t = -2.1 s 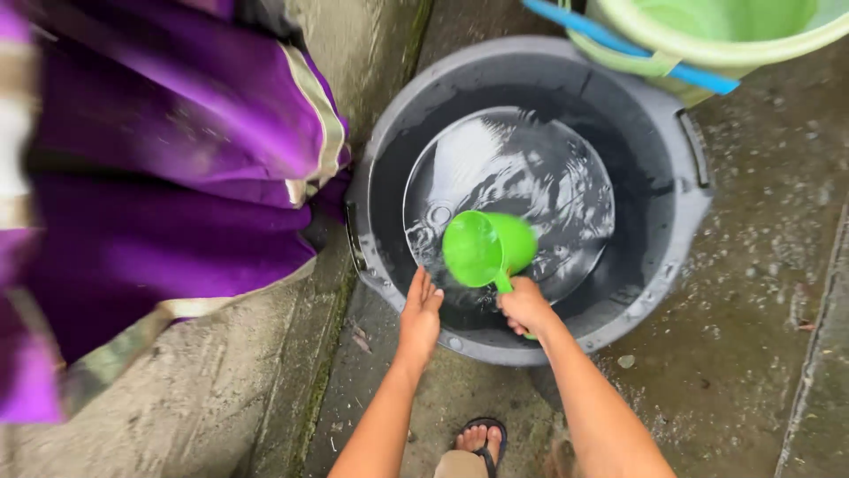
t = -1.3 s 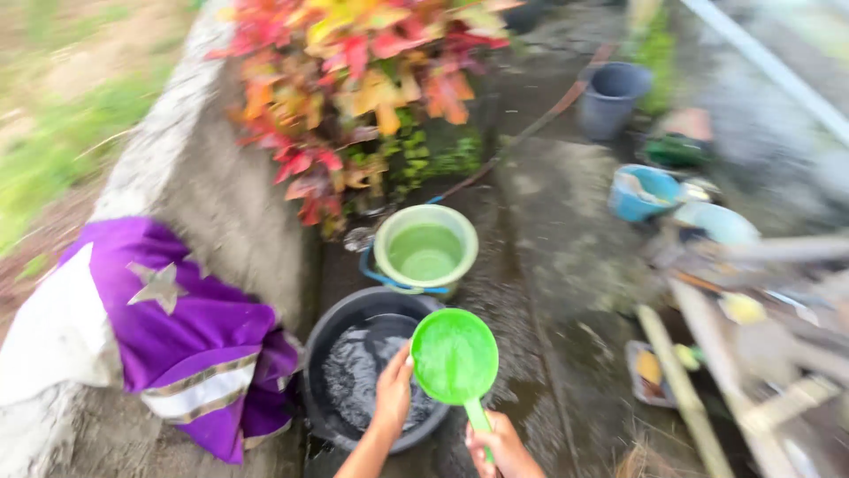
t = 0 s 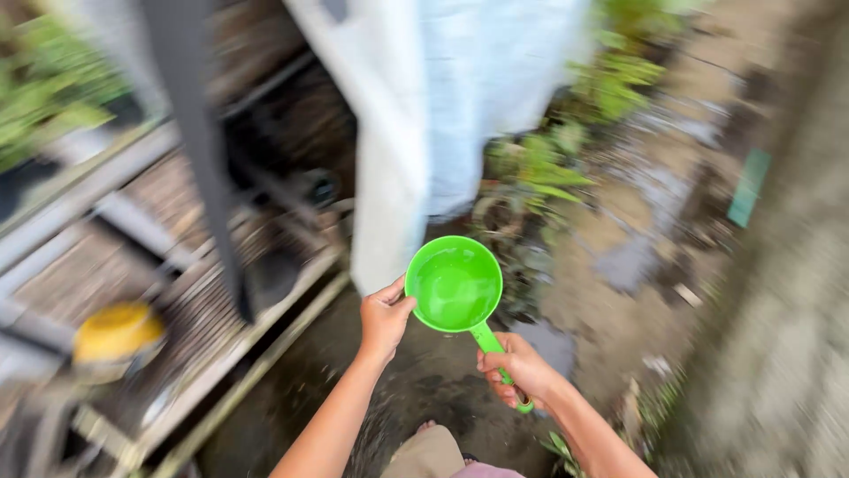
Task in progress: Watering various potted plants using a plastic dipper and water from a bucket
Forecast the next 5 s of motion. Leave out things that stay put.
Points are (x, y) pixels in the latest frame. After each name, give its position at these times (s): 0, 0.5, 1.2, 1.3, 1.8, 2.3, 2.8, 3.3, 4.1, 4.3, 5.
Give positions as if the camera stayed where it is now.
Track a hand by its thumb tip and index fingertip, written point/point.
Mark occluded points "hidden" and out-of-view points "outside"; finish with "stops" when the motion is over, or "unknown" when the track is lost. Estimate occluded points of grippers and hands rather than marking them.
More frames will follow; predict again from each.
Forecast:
green plastic dipper: (455, 288) (629, 272) (756, 192) (760, 171) (792, 72) outside outside outside outside outside outside
left hand: (410, 303)/(410, 271) (580, 254)/(600, 233) (709, 180)/(724, 161) (714, 160)/(727, 140) (751, 67)/(763, 54) (812, 4)/outside outside outside outside outside outside
right hand: (480, 370)/(482, 360) (594, 340)/(605, 341) (729, 247)/(731, 247) (737, 224)/(736, 224) (770, 116)/(770, 119) (845, 42)/(842, 45) outside outside outside outside outside

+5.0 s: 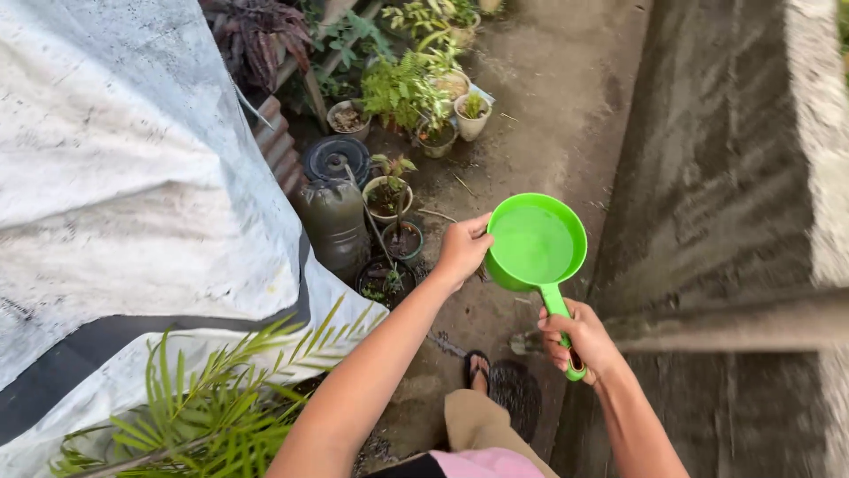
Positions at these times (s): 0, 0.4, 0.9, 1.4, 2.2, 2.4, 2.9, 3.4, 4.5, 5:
green plastic dipper: (536, 247) (517, 132) (488, 57) outside outside outside outside outside outside outside
left hand: (488, 241)/(497, 211) (477, 139)/(478, 115) (456, 69)/(450, 51) (427, 8)/outside outside outside outside outside outside outside
right hand: (540, 325)/(543, 318) (533, 192)/(537, 189) (510, 101)/(511, 98) (478, 29)/(477, 25) outside outside outside outside outside outside

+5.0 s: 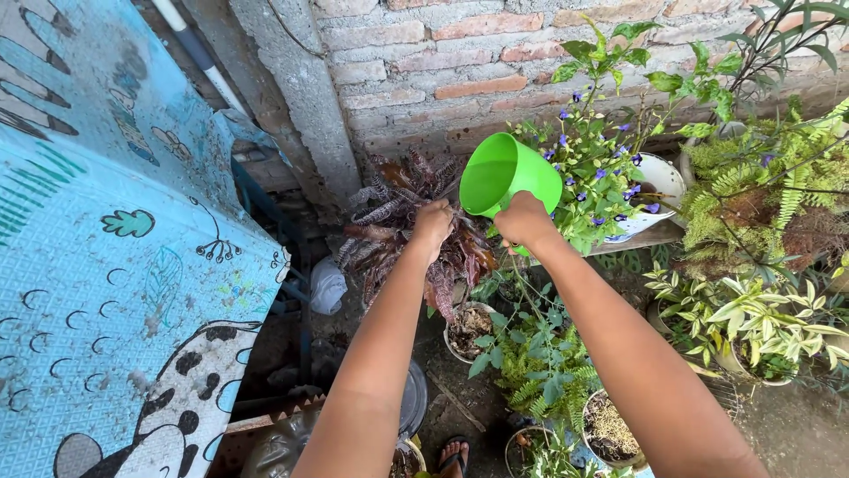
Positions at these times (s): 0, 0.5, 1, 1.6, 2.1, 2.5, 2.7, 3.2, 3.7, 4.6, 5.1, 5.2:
green plastic dipper: (509, 179) (510, 171) (518, 163) (511, 159) (510, 150) (506, 134) (501, 120) (525, 171) (463, 338) outside outside outside
left hand: (449, 209)/(444, 201) (456, 211)/(450, 200) (460, 211)/(452, 200) (462, 209)/(454, 195) (460, 207)/(452, 193) (452, 205)/(443, 191) (447, 205)/(440, 192) (442, 219)/(432, 211) (438, 355)/(421, 335) outside outside outside
right hand: (505, 221)/(506, 233) (501, 223)/(507, 231) (509, 218)/(515, 226) (505, 216)/(511, 212) (502, 217)/(512, 207) (505, 220)/(516, 196) (511, 223)/(516, 194) (516, 238)/(515, 230) (495, 417)/(494, 410) outside outside outside

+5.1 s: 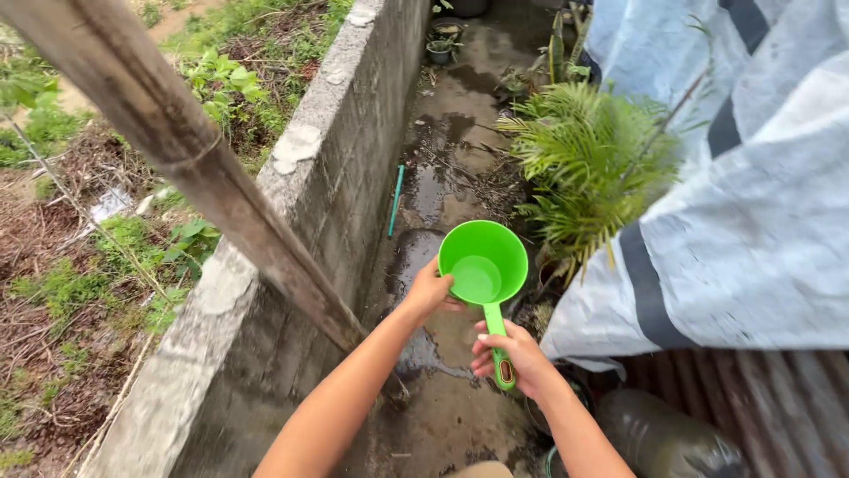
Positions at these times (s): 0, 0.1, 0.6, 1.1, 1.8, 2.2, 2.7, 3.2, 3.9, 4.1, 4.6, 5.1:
green plastic dipper: (483, 267) (479, 248) (479, 137) (462, 79) (478, 0) outside outside outside outside outside outside outside
left hand: (448, 284)/(453, 254) (447, 266)/(448, 237) (459, 154)/(444, 142) (444, 92)/(436, 90) (463, 1)/(457, 7) outside outside outside outside outside outside outside
right hand: (480, 338)/(477, 328) (479, 316)/(476, 303) (496, 188)/(488, 181) (474, 109)/(469, 109) (487, 30)/(484, 29) outside outside outside outside outside outside outside

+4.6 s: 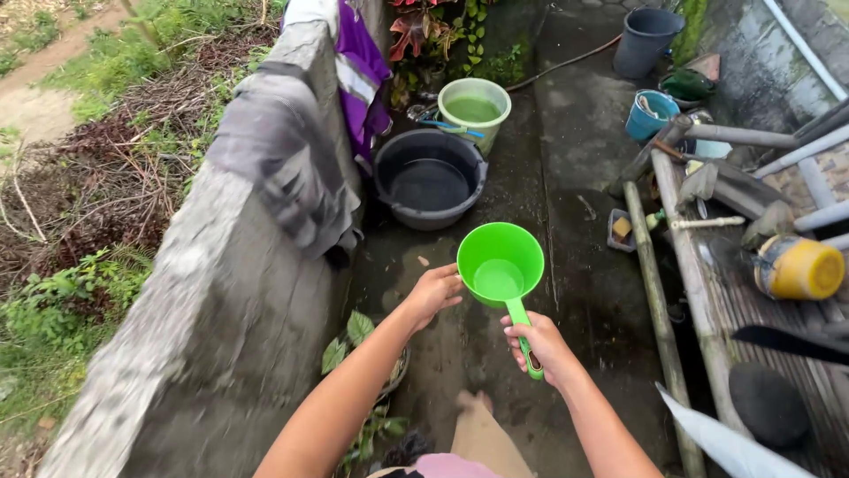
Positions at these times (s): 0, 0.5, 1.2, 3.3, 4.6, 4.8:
green plastic dipper: (500, 268) (506, 145) (463, 112) (417, 137) outside outside
left hand: (464, 278)/(462, 264) (478, 160)/(477, 154) (449, 129)/(444, 133) (405, 128)/(406, 134) outside outside
right hand: (505, 331)/(504, 323) (528, 187)/(518, 184) (489, 129)/(481, 132) (452, 162)/(452, 160) (515, 403)/(509, 407) outside

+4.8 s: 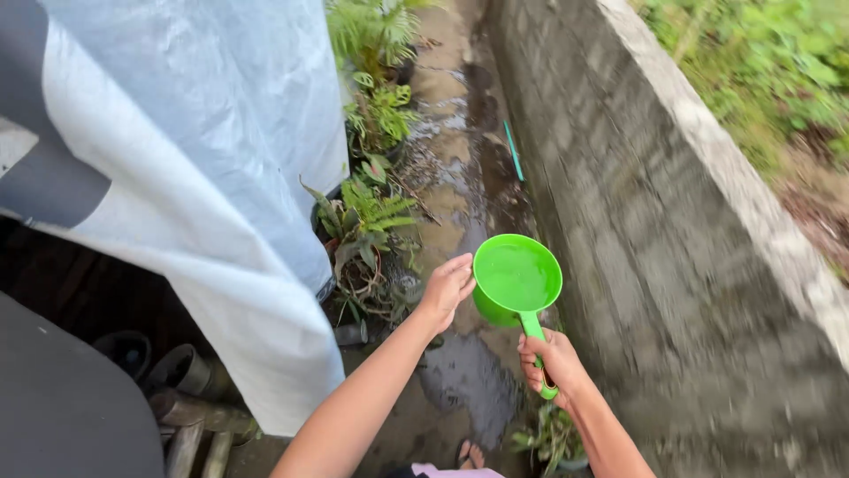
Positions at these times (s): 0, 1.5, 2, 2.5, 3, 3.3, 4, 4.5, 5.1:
green plastic dipper: (517, 281) (510, 24) outside outside outside outside outside outside outside
left hand: (469, 271)/(469, 255) (483, 30)/(481, 31) outside outside outside outside outside outside outside
right hand: (518, 348)/(520, 344) (516, 54)/(517, 52) (505, 5)/(505, 4) outside outside outside outside outside outside

